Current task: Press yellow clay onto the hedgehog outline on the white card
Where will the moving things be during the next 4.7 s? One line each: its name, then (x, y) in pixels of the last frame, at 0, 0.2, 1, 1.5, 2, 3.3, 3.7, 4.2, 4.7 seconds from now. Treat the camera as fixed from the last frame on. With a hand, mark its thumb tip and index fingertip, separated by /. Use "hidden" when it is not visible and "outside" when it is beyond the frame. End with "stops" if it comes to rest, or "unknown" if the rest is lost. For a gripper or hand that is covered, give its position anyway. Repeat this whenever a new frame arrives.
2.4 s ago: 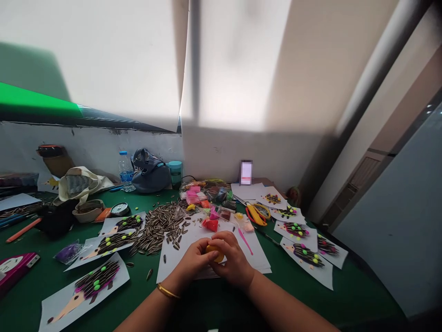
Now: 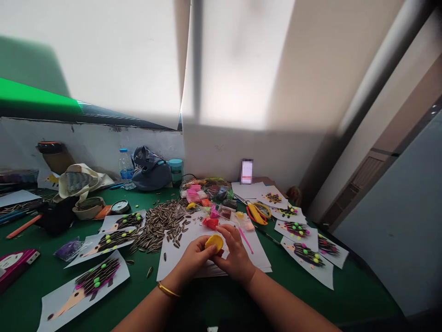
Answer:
left hand: (218, 246)/(220, 244) (219, 247)/(220, 246) (216, 245)/(215, 243) (216, 245)/(213, 250) (217, 248)/(213, 253) (219, 251)/(215, 247) (216, 244)/(215, 244) (216, 247)/(214, 238) (212, 241)/(212, 236)
right hand: (214, 252)/(217, 229) (214, 252)/(217, 228) (211, 255)/(218, 227) (215, 258)/(220, 226) (218, 256)/(220, 226) (218, 246)/(216, 246) (219, 244)/(217, 243) (219, 242)/(217, 243) (222, 240)/(218, 241)

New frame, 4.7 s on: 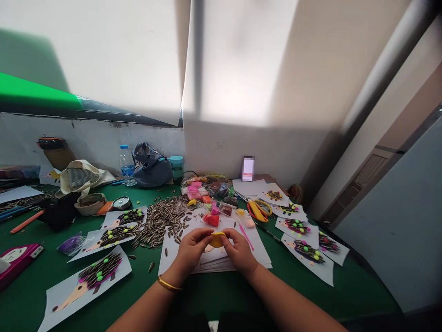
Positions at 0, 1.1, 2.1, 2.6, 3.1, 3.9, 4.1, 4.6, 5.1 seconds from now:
left hand: (213, 237)/(213, 233) (213, 237)/(212, 237) (213, 237)/(216, 236) (213, 238)/(216, 235) (216, 240)/(217, 238) (215, 240)/(217, 238) (215, 240)/(216, 244) (214, 237)/(215, 236) (214, 237)/(216, 236)
right hand: (223, 236)/(219, 237) (221, 238)/(218, 238) (221, 239)/(217, 241) (222, 238)/(218, 241) (222, 237)/(219, 239) (216, 248)/(213, 233) (215, 249)/(212, 234) (223, 237)/(220, 227) (222, 237)/(220, 238)

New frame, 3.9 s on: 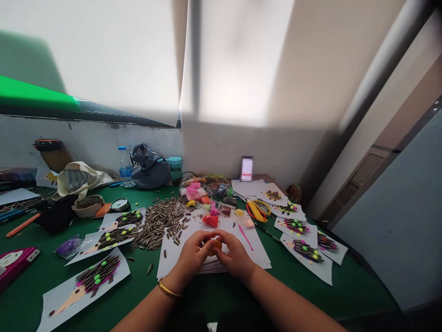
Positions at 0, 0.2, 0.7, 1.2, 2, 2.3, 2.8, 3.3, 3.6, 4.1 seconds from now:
right hand: (215, 249)/(212, 234) (214, 250)/(211, 235) (222, 238)/(219, 228) (221, 238)/(219, 239) (216, 245)/(213, 245) (216, 245)/(214, 247) (217, 244)/(212, 244) (218, 242)/(215, 243) (214, 247)/(212, 246) (215, 246)/(212, 247)

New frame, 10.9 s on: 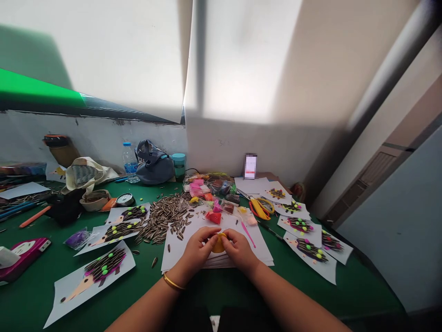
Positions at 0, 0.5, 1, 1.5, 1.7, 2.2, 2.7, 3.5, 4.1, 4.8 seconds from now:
yellow clay piece: (218, 243) (218, 245) (217, 244) (217, 241) (217, 242) (219, 238) (222, 234) (220, 236) (228, 230) (221, 237)
left hand: (217, 237)/(221, 232) (217, 238)/(221, 236) (216, 235)/(215, 228) (215, 234)/(218, 232) (216, 235)/(217, 233) (217, 234)/(215, 232) (218, 236)/(217, 225) (217, 234)/(214, 227) (215, 256)/(218, 228) (213, 256)/(216, 226)
right hand: (222, 237)/(219, 242) (222, 237)/(219, 242) (223, 236)/(218, 230) (223, 235)/(219, 233) (223, 235)/(219, 234) (226, 232)/(224, 231) (227, 228)/(226, 228) (223, 233)/(222, 231) (228, 227)/(229, 225) (222, 234)/(219, 231)

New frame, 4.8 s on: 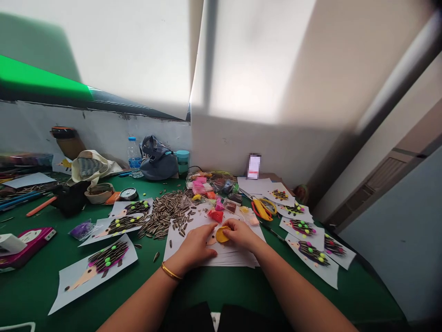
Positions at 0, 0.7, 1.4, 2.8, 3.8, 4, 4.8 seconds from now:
left hand: (214, 253)/(218, 224) (220, 233)/(217, 236) (217, 232)/(219, 234) (219, 235)/(219, 237) (218, 232)/(216, 234) (218, 230)/(217, 229) (222, 236)/(219, 236)
right hand: (224, 232)/(221, 229) (221, 232)/(222, 233) (224, 233)/(224, 235) (218, 241)/(218, 241) (224, 235)/(220, 230) (222, 236)/(221, 226) (221, 237)/(222, 237)

